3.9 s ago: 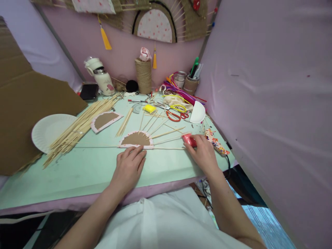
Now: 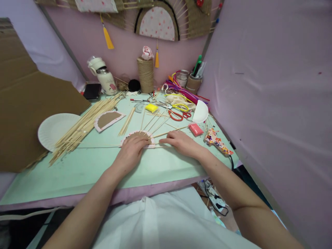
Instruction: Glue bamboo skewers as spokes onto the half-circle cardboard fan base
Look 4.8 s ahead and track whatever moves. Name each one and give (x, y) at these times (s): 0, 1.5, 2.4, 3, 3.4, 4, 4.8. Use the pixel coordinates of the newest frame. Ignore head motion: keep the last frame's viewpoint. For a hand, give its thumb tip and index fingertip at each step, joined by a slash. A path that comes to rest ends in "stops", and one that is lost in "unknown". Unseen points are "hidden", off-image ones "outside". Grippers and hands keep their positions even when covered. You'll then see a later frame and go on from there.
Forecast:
left hand: (143, 145)/(152, 144) (142, 147)/(149, 143) (155, 132)/(156, 135) (155, 133)/(156, 138) (156, 138)/(157, 143) (153, 130)/(154, 132) (157, 131)/(155, 135)

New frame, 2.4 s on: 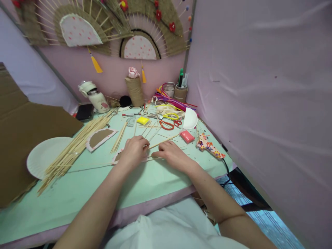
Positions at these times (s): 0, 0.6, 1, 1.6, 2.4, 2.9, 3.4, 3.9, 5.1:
left hand: (146, 145)/(148, 148) (147, 146)/(148, 150) (147, 151)/(150, 156) (144, 143)/(146, 145) (149, 144)/(148, 147) (147, 145)/(148, 149) (149, 144)/(148, 148) (151, 149)/(152, 153) (151, 146)/(152, 150)

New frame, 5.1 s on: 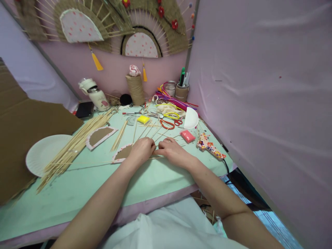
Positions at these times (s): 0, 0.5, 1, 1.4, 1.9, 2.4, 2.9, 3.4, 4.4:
left hand: (152, 145)/(153, 149) (152, 146)/(153, 149) (152, 145)/(153, 149) (152, 146)/(153, 150) (137, 155)/(143, 156) (137, 158)/(142, 158) stops
right hand: (159, 154)/(152, 155) (160, 153)/(152, 154) (160, 152)/(152, 154) (160, 152)/(152, 155) (160, 153)/(153, 155) (161, 151)/(154, 152) (159, 152)/(154, 154) (156, 153)/(151, 155) (168, 142)/(159, 142)

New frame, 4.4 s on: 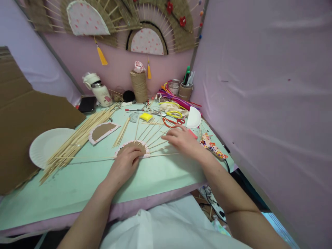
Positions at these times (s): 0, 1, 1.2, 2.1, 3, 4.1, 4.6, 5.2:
right hand: (171, 140)/(162, 140) (175, 146)/(171, 145) (165, 150)/(160, 148) (158, 152)/(153, 152) stops

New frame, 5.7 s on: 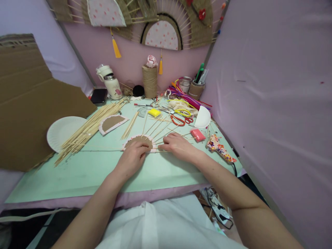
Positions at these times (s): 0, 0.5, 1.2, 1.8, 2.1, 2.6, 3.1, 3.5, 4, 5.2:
left hand: (144, 151)/(152, 152) (144, 151)/(152, 153) (143, 151)/(151, 152) (144, 150)/(151, 152) (144, 150)/(151, 152) (144, 150)/(151, 153) (144, 151)/(151, 152) (144, 151)/(151, 152) (145, 150)/(152, 152) (154, 144)/(158, 143)

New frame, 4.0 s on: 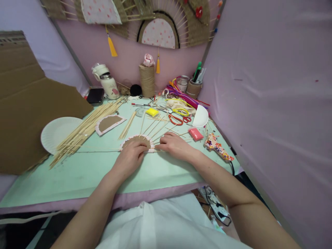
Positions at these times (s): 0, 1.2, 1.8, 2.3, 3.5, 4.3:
red clay packet: (196, 134) (196, 134) (196, 134) (196, 134) (199, 137) (193, 142)
left hand: (143, 150)/(150, 152) (152, 144)/(156, 143) (151, 145)/(156, 143) (155, 145)/(155, 146) (155, 144)/(157, 148) (155, 145)/(156, 148)
right hand: (161, 147)/(156, 148) (159, 148)/(156, 148) (160, 148)/(157, 148) (161, 144)/(161, 145) (198, 138)/(204, 139) (194, 146)/(199, 145)

